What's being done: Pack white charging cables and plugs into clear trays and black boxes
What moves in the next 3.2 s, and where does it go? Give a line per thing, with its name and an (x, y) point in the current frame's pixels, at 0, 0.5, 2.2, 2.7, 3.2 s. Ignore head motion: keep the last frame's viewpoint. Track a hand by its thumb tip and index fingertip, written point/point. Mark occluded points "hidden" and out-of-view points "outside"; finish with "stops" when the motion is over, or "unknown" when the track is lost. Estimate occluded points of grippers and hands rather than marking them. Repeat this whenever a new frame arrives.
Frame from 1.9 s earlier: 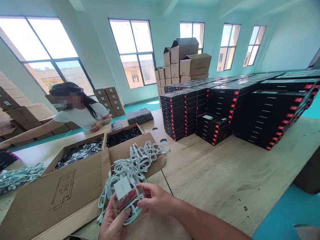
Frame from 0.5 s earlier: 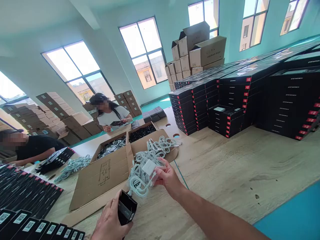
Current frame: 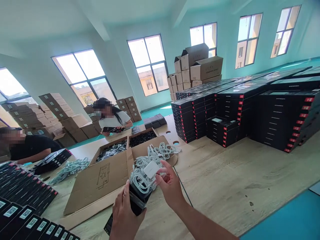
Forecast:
black charger box: (131, 205) (129, 203) hidden (135, 211) (133, 221)
clear tray with white plug: (149, 175) (145, 177) hidden (134, 218) (132, 223)
right hand: (156, 175)/(160, 161) (152, 178)/(154, 163) (142, 194)/(134, 188) (151, 192)/(147, 191) (144, 205)/(138, 208)

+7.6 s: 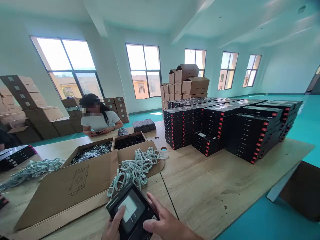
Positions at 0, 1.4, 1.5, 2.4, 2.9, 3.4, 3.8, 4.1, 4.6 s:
black charger box: (133, 213) (119, 229) (122, 225) (106, 234) outside stops
clear tray with white plug: (130, 210) hidden hidden (127, 203) (152, 216) (155, 213) stops
coiled white cable: hidden hidden hidden hidden hidden (132, 190) (137, 183) (132, 181) (130, 181)
left hand: (125, 206)/(125, 202) (131, 229)/(136, 200) (130, 228)/(135, 199) (107, 238)/(100, 212) outside/(124, 215) unknown
right hand: (140, 230)/(139, 200) (141, 216)/(131, 204) (142, 214)/(133, 201) (139, 188)/(142, 185) (148, 189)/(150, 191) (136, 182)/(135, 182) (135, 173)/(137, 174) (131, 171)/(134, 174) (135, 179)/(134, 185)

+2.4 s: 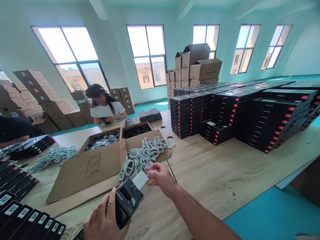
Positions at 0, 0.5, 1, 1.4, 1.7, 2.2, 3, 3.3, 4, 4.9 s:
black charger box: (120, 208) (94, 219) stops
clear tray with white plug: (137, 185) (160, 196) (162, 193) stops
coiled white cable: hidden hidden (141, 173) (144, 168) (140, 166) (139, 166) (140, 164) (141, 164) (140, 168) (134, 168)
left hand: (121, 212)/(113, 191) (136, 216)/(134, 194) unknown
right hand: (147, 172)/(150, 170) (156, 173)/(158, 175) (144, 167)/(143, 167) (143, 159)/(145, 160) (138, 157)/(142, 160) (143, 165)/(142, 170) (147, 145)/(146, 146) (150, 155)/(145, 150) (137, 164)/(140, 166) (137, 171)/(135, 170)

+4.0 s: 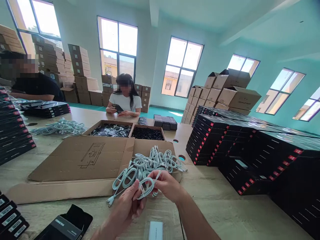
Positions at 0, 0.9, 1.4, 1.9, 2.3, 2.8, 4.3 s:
clear tray with white plug: (156, 229) (156, 229) (156, 229) (160, 217) (134, 174) (129, 173) (129, 190)
coiled white cable: (146, 187) (139, 182) (159, 181) (174, 167) (151, 181) (143, 186) (133, 202)
left hand: (141, 181)/(136, 199) (136, 175)/(140, 184) (155, 204)/(145, 209) (152, 231)/(145, 231) (141, 185)/(134, 176) (139, 182)/(135, 173) (135, 187)/(135, 172)
right hand: (146, 182)/(147, 184) (143, 190)/(139, 186) (172, 157)/(165, 173) (181, 149)/(176, 156) (156, 163)/(145, 163) (151, 176)/(144, 164) (138, 184)/(142, 176)

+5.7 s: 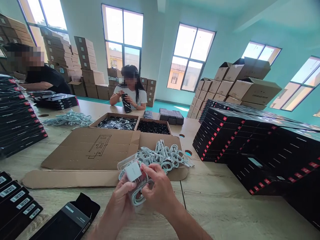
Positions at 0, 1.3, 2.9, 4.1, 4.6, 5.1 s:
black charger box: (70, 220) (70, 220) outside outside hidden hidden
clear tray with white plug: (134, 179) (132, 179) (143, 185) (141, 210) (136, 239) outside
coiled white cable: (140, 194) (138, 196) (129, 197) hidden hidden hidden
left hand: (138, 181)/(136, 162) (132, 184)/(134, 161) (103, 232)/(108, 193) (150, 231)/(113, 190) (123, 224)/(123, 205) (120, 232)/(125, 217)
right hand: (149, 187)/(140, 165) (140, 187)/(138, 169) (166, 183)/(164, 164) (154, 220)/(139, 194) (159, 216)/(160, 208) outside/(150, 233)

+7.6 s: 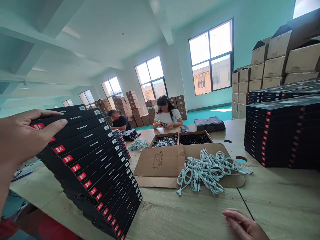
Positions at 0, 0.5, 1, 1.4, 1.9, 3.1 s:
black charger box: hidden outside (278, 185) (215, 234) (207, 214) (197, 214)
right hand: (225, 217)/(221, 214) outside (289, 212)/(273, 190) outside/(212, 214) (224, 236)/(210, 202) (217, 218)/(209, 210)

